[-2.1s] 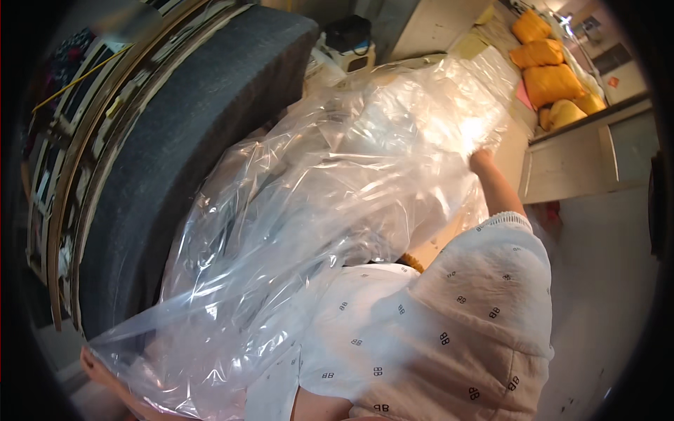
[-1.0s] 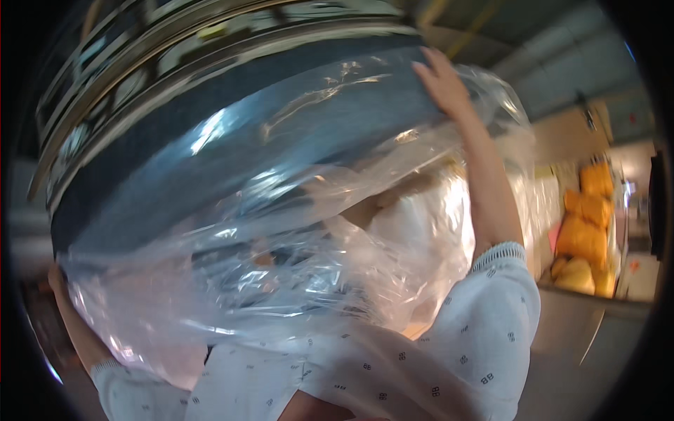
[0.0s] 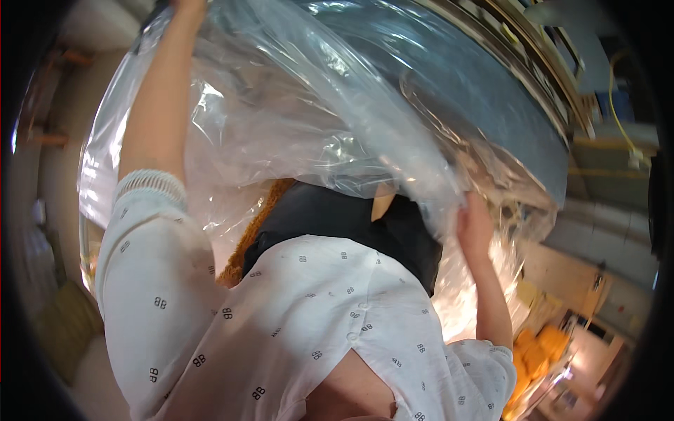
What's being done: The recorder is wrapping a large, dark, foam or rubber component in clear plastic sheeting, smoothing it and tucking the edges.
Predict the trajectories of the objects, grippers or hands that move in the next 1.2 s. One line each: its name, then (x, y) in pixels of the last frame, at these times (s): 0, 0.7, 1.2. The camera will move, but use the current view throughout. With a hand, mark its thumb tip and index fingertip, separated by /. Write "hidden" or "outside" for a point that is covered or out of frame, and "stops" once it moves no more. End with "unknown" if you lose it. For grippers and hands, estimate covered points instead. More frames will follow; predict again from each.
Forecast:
large clear plastic sheet: (316, 121) (396, 166) (420, 183)
right hand: (465, 213)/(467, 194) (523, 234)/(527, 235) (512, 275)/(513, 269)

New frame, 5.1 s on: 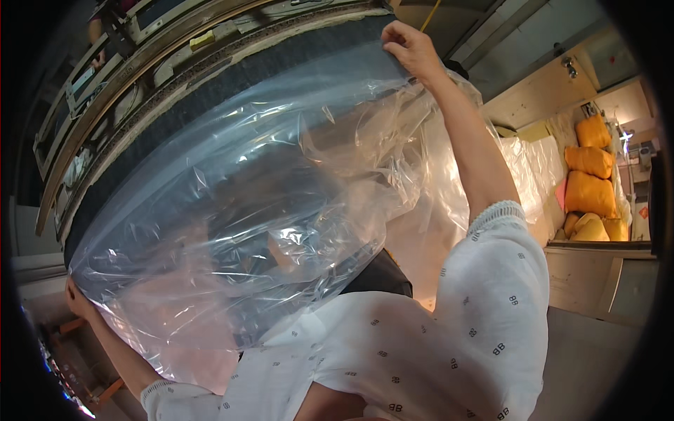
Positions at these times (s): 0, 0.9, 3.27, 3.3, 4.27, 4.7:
large clear plastic sheet: (263, 205) (225, 211) (272, 185) (272, 185) (277, 254) (326, 243)
left hand: (69, 280)/(68, 278) (55, 276)/(55, 274) (262, 69)/(245, 58) (276, 62)/(260, 54) unknown
right hand: (388, 47)/(388, 40) outside (383, 42)/(380, 44) (376, 41)/(373, 42) (395, 278)/(397, 273) (544, 244)/(545, 242)

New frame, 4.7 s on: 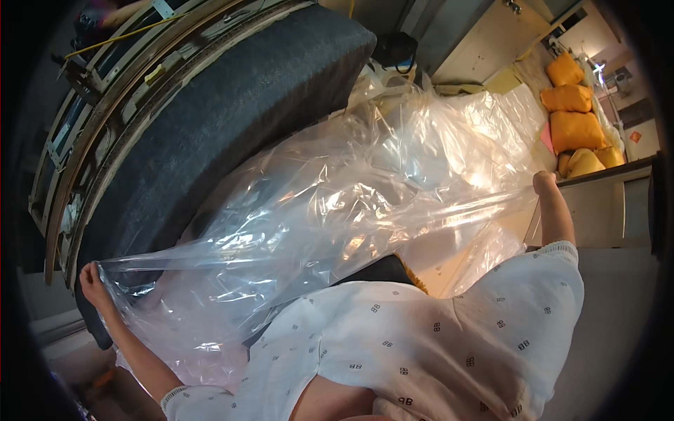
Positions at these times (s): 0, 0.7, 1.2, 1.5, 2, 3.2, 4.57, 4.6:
large clear plastic sheet: (300, 226) (277, 182) (200, 267) (186, 298) (219, 263) (220, 222) (222, 242) (219, 240)
left hand: (92, 267)/(91, 266) (98, 337)/(101, 337) (87, 280)/(86, 283) (76, 275)/(82, 279) (84, 271)/(83, 274) (91, 302)/(91, 303) (120, 378)/(120, 374) (116, 378)/(116, 374)
right hand: (539, 187)/(538, 185) (319, 39)/(317, 29) (336, 6)/outside (297, 241)/(289, 232) (457, 158)/(448, 157) (257, 57)/(263, 57) (270, 44)/(272, 38) (268, 42)/(269, 38)

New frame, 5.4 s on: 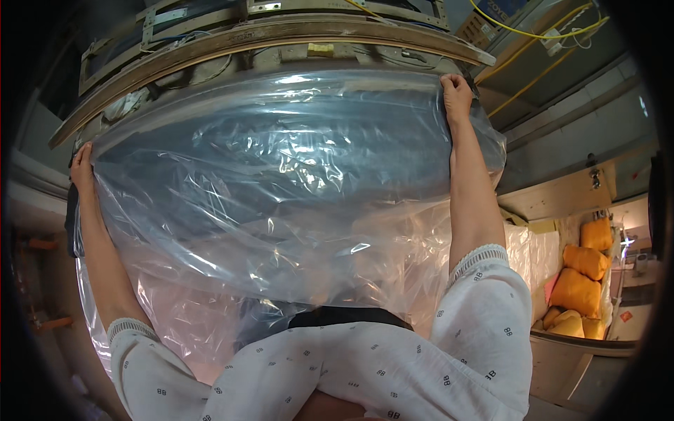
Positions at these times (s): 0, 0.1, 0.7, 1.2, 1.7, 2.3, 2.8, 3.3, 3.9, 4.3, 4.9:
large clear plastic sheet: (284, 205) (284, 204) (292, 196) (274, 209) (260, 258) (334, 268) (389, 259) (407, 250) (402, 248) (396, 257) (306, 286)
left hand: (87, 145)/(88, 143) (87, 143)/(88, 141) (82, 148)/(86, 147) (47, 176)/(51, 172) unknown
right hand: (443, 77)/(444, 79) (442, 76)/(444, 79) (472, 76)/(471, 84) (453, 91)/(450, 95) (376, 155)/(374, 146) (401, 193)/(401, 164) (436, 219)/(433, 178) (442, 222)/(442, 188) (486, 187)/(487, 176) (440, 188)/(446, 181) (423, 301)/(424, 295)

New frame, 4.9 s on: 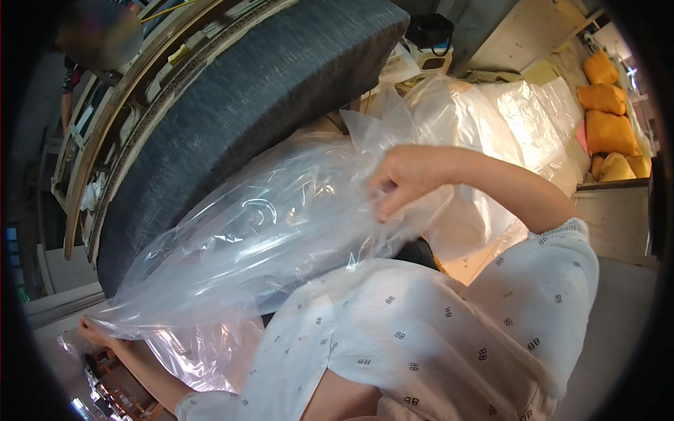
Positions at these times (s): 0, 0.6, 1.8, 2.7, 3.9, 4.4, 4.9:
large clear plastic sheet: (284, 237) (287, 153) (230, 213) (176, 286) (254, 180) (262, 182) (256, 196)
left hand: (81, 315)/(81, 318) (101, 286)/(101, 291) (107, 279)/(106, 281) (97, 269)/(98, 270) (104, 303)/(102, 304) (104, 307)/(104, 309) (103, 309)/(103, 312)
right hand: (384, 195)/(388, 188) outside outside (92, 215)/(102, 226) (400, 43)/(393, 8) (398, 4)/(421, 5) (324, 77)/(310, 57)

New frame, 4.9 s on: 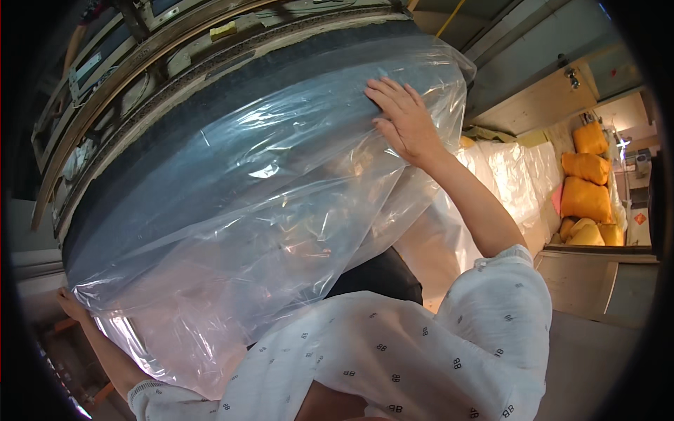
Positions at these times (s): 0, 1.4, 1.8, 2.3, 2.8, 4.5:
large clear plastic sheet: (263, 210) (216, 234) (201, 223) (191, 222) (194, 207) (269, 191)
left hand: (62, 284)/(60, 286) (66, 227)/(66, 227) (65, 207)/(64, 208) (60, 219)/(63, 217) (67, 200)/(72, 206) (105, 202)/(103, 190)
right hand: (386, 119)/(381, 95) (419, 21)/(422, 18) (406, 9)/(409, 11) (414, 3)/(419, 9) (455, 4)/outside (413, 69)/(429, 53)

